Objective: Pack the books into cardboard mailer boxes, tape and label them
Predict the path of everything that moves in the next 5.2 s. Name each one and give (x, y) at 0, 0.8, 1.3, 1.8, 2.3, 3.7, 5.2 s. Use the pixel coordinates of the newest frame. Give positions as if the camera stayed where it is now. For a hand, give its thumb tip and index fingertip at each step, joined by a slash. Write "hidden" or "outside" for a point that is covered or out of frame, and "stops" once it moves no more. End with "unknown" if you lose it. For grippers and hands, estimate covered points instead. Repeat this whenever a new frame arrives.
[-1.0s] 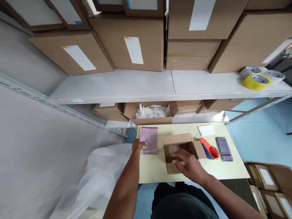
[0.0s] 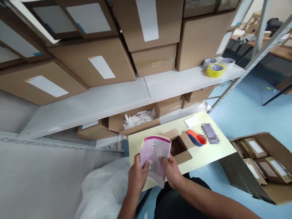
pink plastic-wrapped book: (154, 159) (180, 145) (179, 147) (177, 148) (173, 149) (171, 151) (176, 151)
left hand: (148, 161)/(144, 154) (169, 158)/(172, 144) (171, 154)/(175, 145) (176, 152)/(175, 142) (177, 151)/(175, 143) (165, 159)/(162, 150) (158, 158)/(163, 147)
right hand: (159, 157)/(158, 154) (178, 144)/(171, 144) (191, 148)/(189, 138) (188, 148)/(184, 139) (181, 151)/(174, 142) (179, 154)/(171, 144) (171, 159)/(166, 151)

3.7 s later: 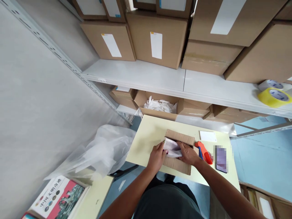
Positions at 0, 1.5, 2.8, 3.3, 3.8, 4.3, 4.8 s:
pink plastic-wrapped book: (174, 148) (180, 151) (182, 151) (181, 152) (180, 151) (178, 149) (180, 148)
left hand: (165, 151)/(166, 142) (160, 146)/(168, 140) (161, 147)/(166, 143) (163, 146)/(163, 146) (166, 146)/(167, 143) (166, 147)/(169, 142) (169, 148)/(170, 142)
right hand: (179, 156)/(175, 142) (169, 154)/(169, 145) (169, 146)/(168, 144) (171, 151)/(169, 143) (172, 149)/(168, 141) (176, 156)/(178, 144) (185, 159)/(185, 154)

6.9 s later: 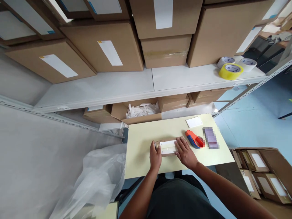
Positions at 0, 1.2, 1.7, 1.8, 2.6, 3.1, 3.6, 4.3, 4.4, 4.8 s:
orange and blue tape dispenser: (195, 139) (195, 139) (193, 139) (193, 138) (173, 145) (171, 147) (160, 147) (159, 147) (160, 147) (168, 143)
left hand: (158, 146)/(154, 140) (155, 142)/(153, 138) (156, 142)/(153, 137) (156, 142)/(153, 137) (156, 144)/(156, 139) (157, 143)/(162, 146) (143, 145)/(149, 146) (155, 155)/(149, 142) (159, 155)/(153, 140) (157, 153)/(155, 140)
right hand: (176, 151)/(174, 141) (175, 153)/(170, 144) (193, 145)/(192, 141) (193, 144)/(193, 141) (179, 147)/(180, 147) (177, 149)/(177, 148) (165, 149)/(164, 146) (163, 149)/(164, 147) (163, 149)/(164, 147) (173, 144)/(177, 143)

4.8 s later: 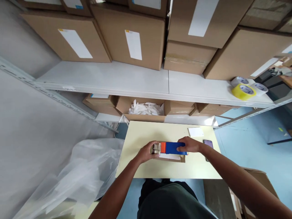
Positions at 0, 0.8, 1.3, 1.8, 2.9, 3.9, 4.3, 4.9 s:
small cardboard mailer box: (169, 153) (167, 152) (161, 149) (162, 149) (166, 154) (160, 149) (160, 149) (153, 151)
orange and blue tape dispenser: (173, 148) (192, 151) (193, 154) (189, 157) (196, 166) (195, 167) (195, 169) (182, 162)
left hand: (157, 156)/(157, 143) (169, 162)/(171, 143) (161, 160)/(165, 143) (159, 158)/(169, 145) (174, 149)/(175, 138) (176, 153)/(175, 150) (176, 139)/(172, 146) (171, 137)/(169, 139)
right hand: (178, 150)/(181, 150) (192, 153)/(196, 153) (194, 157)/(195, 156) (189, 158)/(189, 158) (198, 167)/(196, 172) (198, 170)/(195, 173) (196, 169)/(196, 175) (184, 159)/(181, 167)

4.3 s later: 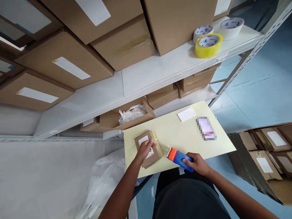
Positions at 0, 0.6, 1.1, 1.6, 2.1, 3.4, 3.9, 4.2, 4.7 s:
orange and blue tape dispenser: (180, 159) (173, 155) (170, 161) (174, 164) (175, 162) (178, 154) (178, 159) (178, 163) (180, 165)
left hand: (153, 137)/(156, 143) (158, 133)/(157, 135) (153, 142)/(157, 136) (149, 151)/(153, 141) (146, 150)/(146, 142) (164, 134)/(162, 132) (158, 136)/(158, 131) (161, 163)/(169, 151) (166, 141)/(166, 139)
right hand: (182, 159)/(186, 163) (174, 149)/(174, 158) (171, 153)/(170, 159) (175, 155)/(172, 160) (178, 153)/(175, 159) (183, 147)/(178, 152) unknown

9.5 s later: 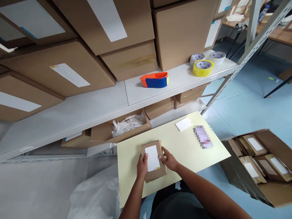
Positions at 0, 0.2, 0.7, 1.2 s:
small cardboard mailer box: (153, 161) (153, 160) (154, 152) (155, 150)
left hand: (145, 153)/(146, 153) (146, 153)/(146, 153) (158, 151)/(158, 143) (176, 143)/(178, 140)
right hand: (159, 156)/(160, 146) (159, 156)/(161, 146) (169, 157)/(168, 158) (184, 130)/(183, 126)

